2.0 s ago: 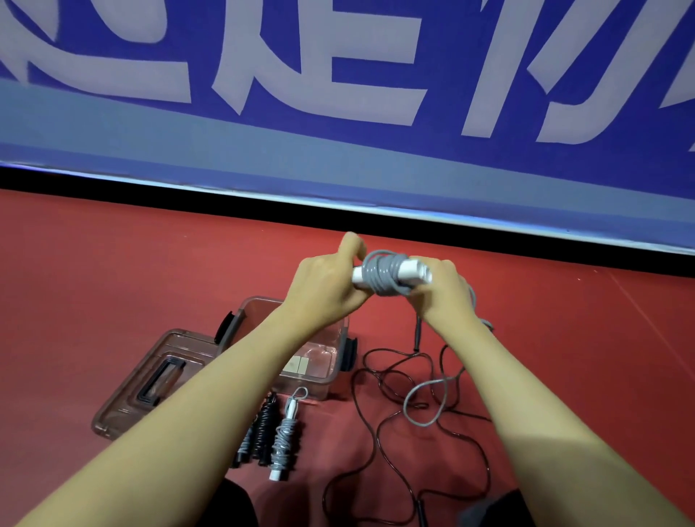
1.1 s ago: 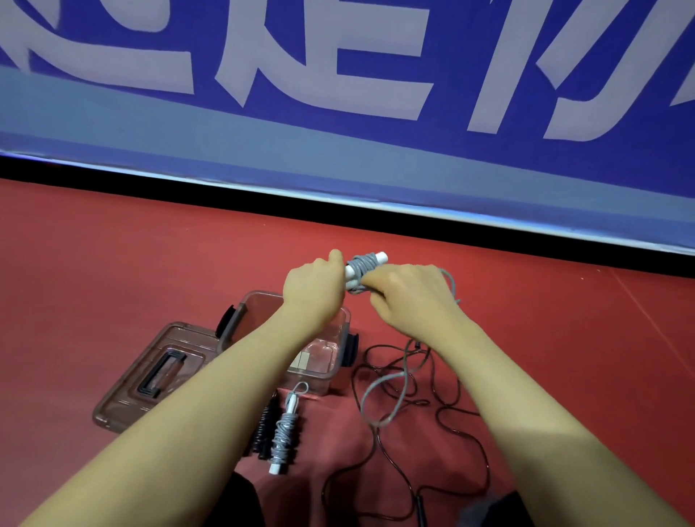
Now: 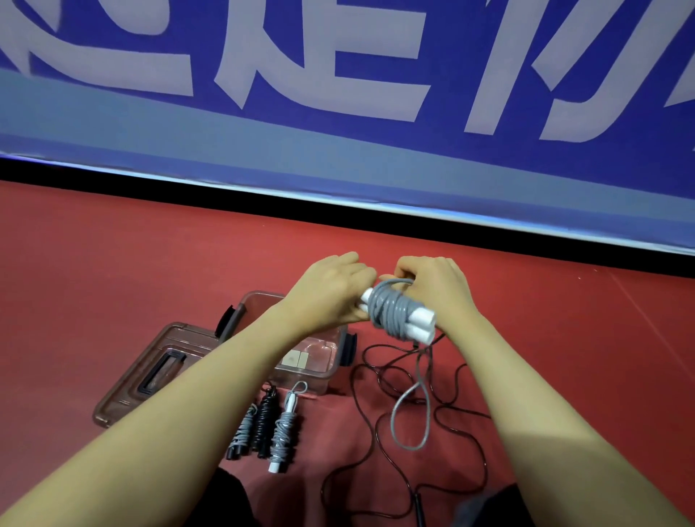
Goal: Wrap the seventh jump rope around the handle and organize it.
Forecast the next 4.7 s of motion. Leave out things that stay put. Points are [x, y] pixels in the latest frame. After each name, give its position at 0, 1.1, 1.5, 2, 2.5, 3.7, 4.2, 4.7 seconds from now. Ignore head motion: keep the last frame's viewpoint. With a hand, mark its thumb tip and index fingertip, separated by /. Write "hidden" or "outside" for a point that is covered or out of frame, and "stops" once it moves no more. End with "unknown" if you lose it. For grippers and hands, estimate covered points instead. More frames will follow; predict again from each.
gray jump rope with white handles: [393, 311] [358, 287] [372, 321] [370, 331] [357, 324] [351, 227] [347, 270] [370, 308]
left hand: [383, 296]/[360, 288] [324, 284]/[325, 274] [333, 311]/[333, 303] [329, 315]/[329, 313] [318, 308]/[321, 307] [340, 255]/[330, 263] [309, 281]/[309, 278] [330, 294]/[332, 294]
right hand: [397, 279]/[400, 282] [368, 290]/[367, 291] [373, 284]/[368, 286] [389, 278]/[389, 255] [360, 299]/[399, 303] [379, 289]/[382, 291] [364, 306]/[366, 313] [385, 283]/[396, 265]

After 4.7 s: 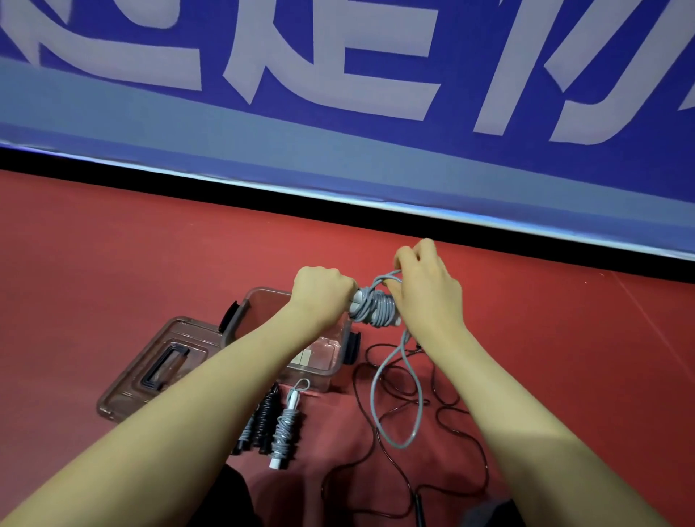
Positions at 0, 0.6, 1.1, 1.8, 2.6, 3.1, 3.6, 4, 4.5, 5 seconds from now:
gray jump rope with white handles: [376, 308] [377, 316] [388, 350] [377, 235] [366, 299] [380, 338] [384, 243] [378, 245] [359, 297] [365, 300]
left hand: [336, 293]/[338, 292] [340, 298]/[344, 298] [363, 308]/[358, 314] [357, 260]/[345, 235] [337, 284]/[336, 279] [353, 286]/[349, 297] [375, 262]/[362, 244] [346, 267]/[335, 250] [327, 285]/[333, 282] [334, 278]/[331, 285]
right hand: [392, 282]/[403, 265] [383, 272]/[385, 275] [382, 270]/[413, 286] [370, 283]/[380, 281] [388, 281]/[377, 279] [385, 271]/[419, 296] [383, 263]/[396, 261] [366, 293]/[378, 297] [355, 290]/[363, 289] [346, 297]/[370, 283]

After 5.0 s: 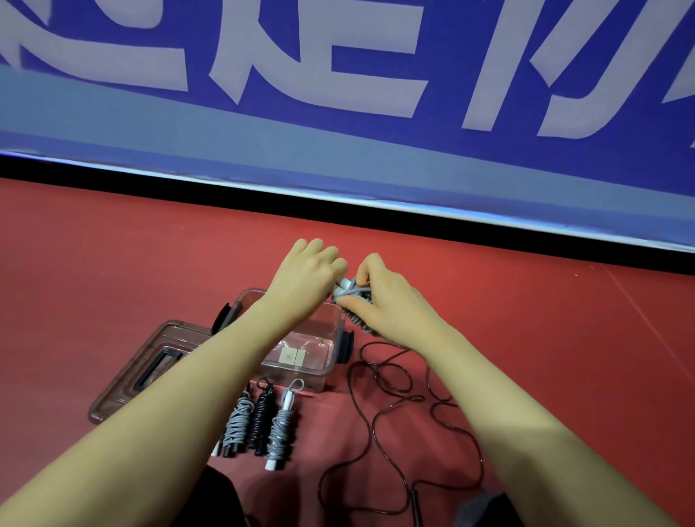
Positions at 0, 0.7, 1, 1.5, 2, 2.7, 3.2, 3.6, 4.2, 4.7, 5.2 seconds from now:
gray jump rope with white handles: [355, 299] [371, 271] [364, 263] [351, 256] [359, 258] [366, 256] [379, 252] [361, 255] [373, 256] [362, 251] [365, 257]
left hand: [323, 278]/[321, 284] [371, 286]/[368, 240] [360, 287]/[352, 221] [359, 272]/[348, 239] [373, 275]/[353, 237] [381, 277]/[369, 228] [364, 271]/[358, 222] [363, 281]/[364, 242] [365, 282]/[366, 238] [347, 273]/[343, 248] [342, 275]/[350, 252]
right hand: [335, 296]/[359, 281] [366, 244]/[377, 255] [363, 255]/[364, 248] [374, 262]/[359, 249] [375, 256]/[373, 251] [376, 252]/[373, 231] [380, 252]/[380, 253] [375, 258]/[366, 238] [371, 252]/[377, 253] [374, 247]/[369, 250] [384, 249]/[388, 255]

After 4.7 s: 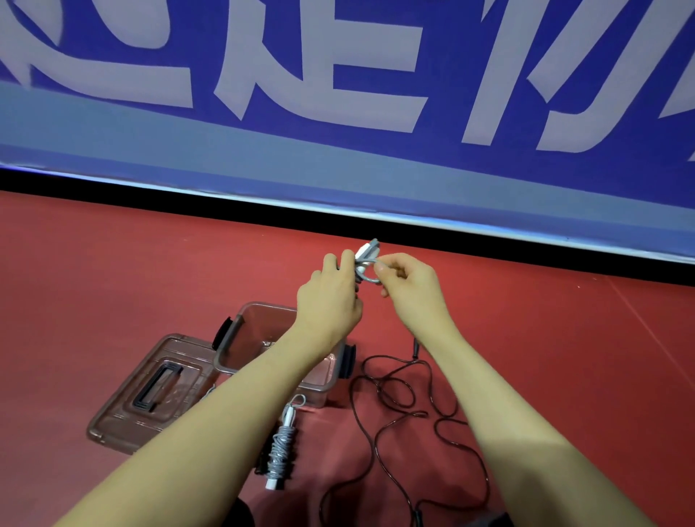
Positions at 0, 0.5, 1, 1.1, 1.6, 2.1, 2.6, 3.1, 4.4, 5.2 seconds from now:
gray jump rope with white handles: [364, 267] [368, 274] [364, 285] [363, 284] [367, 287] [363, 286] [370, 284] [369, 277] [379, 281] [379, 283]
left hand: [349, 290]/[345, 264] [344, 292]/[352, 268] [337, 293]/[355, 268] [336, 297]/[356, 270] [376, 277]/[356, 287] [369, 279]/[355, 282] [370, 276]/[361, 285] [362, 271]/[363, 285] [383, 280]/[353, 285] [374, 289]/[368, 263]
right hand: [376, 264]/[371, 267] [386, 266]/[390, 272] [376, 287]/[379, 278] [377, 286]/[380, 278] [376, 293]/[381, 282] [378, 289]/[381, 279] [387, 283]/[386, 277] [379, 280]/[377, 264] [395, 275]/[384, 271] [403, 254]/[402, 253]

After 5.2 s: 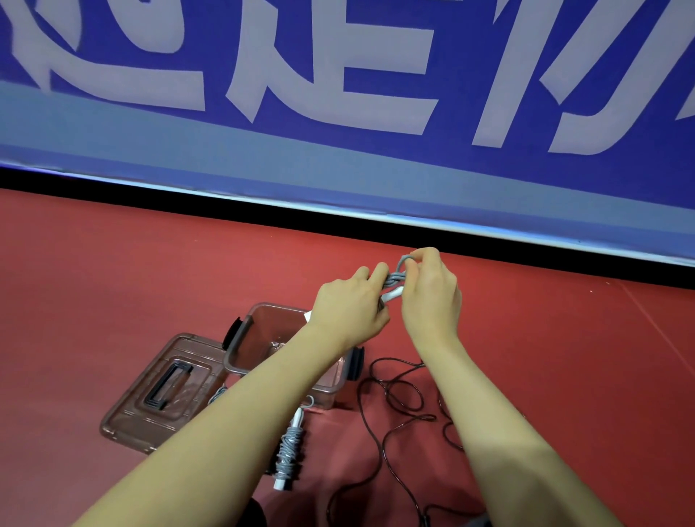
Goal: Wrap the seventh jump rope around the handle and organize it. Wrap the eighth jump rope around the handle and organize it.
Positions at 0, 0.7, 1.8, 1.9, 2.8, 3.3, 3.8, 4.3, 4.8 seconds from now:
gray jump rope with white handles: [391, 286] [395, 290] [284, 333] [260, 351] [149, 410] stops
dark brown jump rope with black handles: [407, 424] [407, 424] [407, 424] [407, 424] [407, 424] [407, 424] [407, 424] [422, 403] [404, 377]
left hand: [385, 291]/[379, 266] [389, 298]/[390, 262] [283, 336]/[283, 317] [256, 354]/[251, 351] [233, 405]/[224, 402] [245, 408]/[242, 409] [352, 410]/[352, 412] [398, 416]/[397, 411] [396, 347]/[386, 355]
right hand: [414, 257]/[413, 256] [421, 255]/[411, 262] [297, 333]/[295, 331] [278, 361]/[268, 357] [248, 423]/[235, 425] [274, 420]/[260, 422] [382, 421]/[373, 411] [417, 416]/[410, 412] [416, 357]/[416, 352]

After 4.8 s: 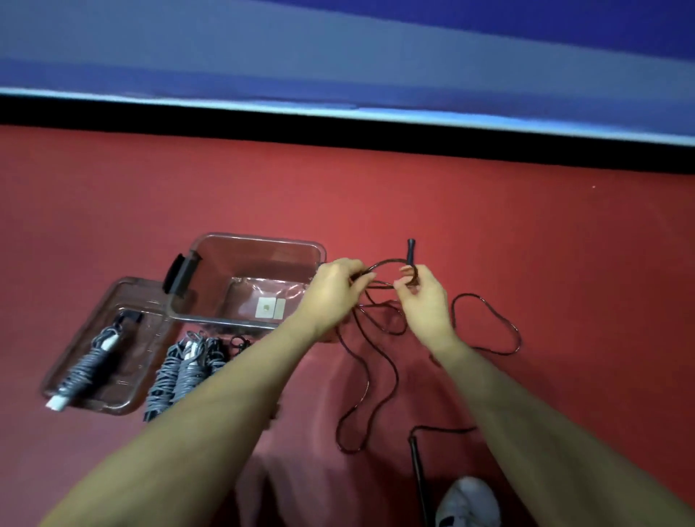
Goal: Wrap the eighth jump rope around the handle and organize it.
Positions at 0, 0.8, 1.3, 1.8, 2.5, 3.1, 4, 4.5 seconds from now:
dark brown jump rope with black handles: [382, 310] [343, 212] [351, 196] [311, 209] [337, 198] [342, 226] [341, 215] [312, 213]
left hand: [370, 274]/[360, 285] [333, 3]/outside [343, 227]/[329, 248] [281, 126]/[278, 164] [326, 190]/[323, 203] [272, 149]/[291, 144] [344, 196]/[331, 217] [295, 100]/[286, 144]
right hand: [397, 284]/[397, 277] [323, 198]/[324, 202] [366, 133]/[358, 139] [302, 249]/[313, 264] [349, 141]/[327, 151] [339, 194]/[333, 210] [364, 110]/[345, 118] [296, 238]/[300, 244]

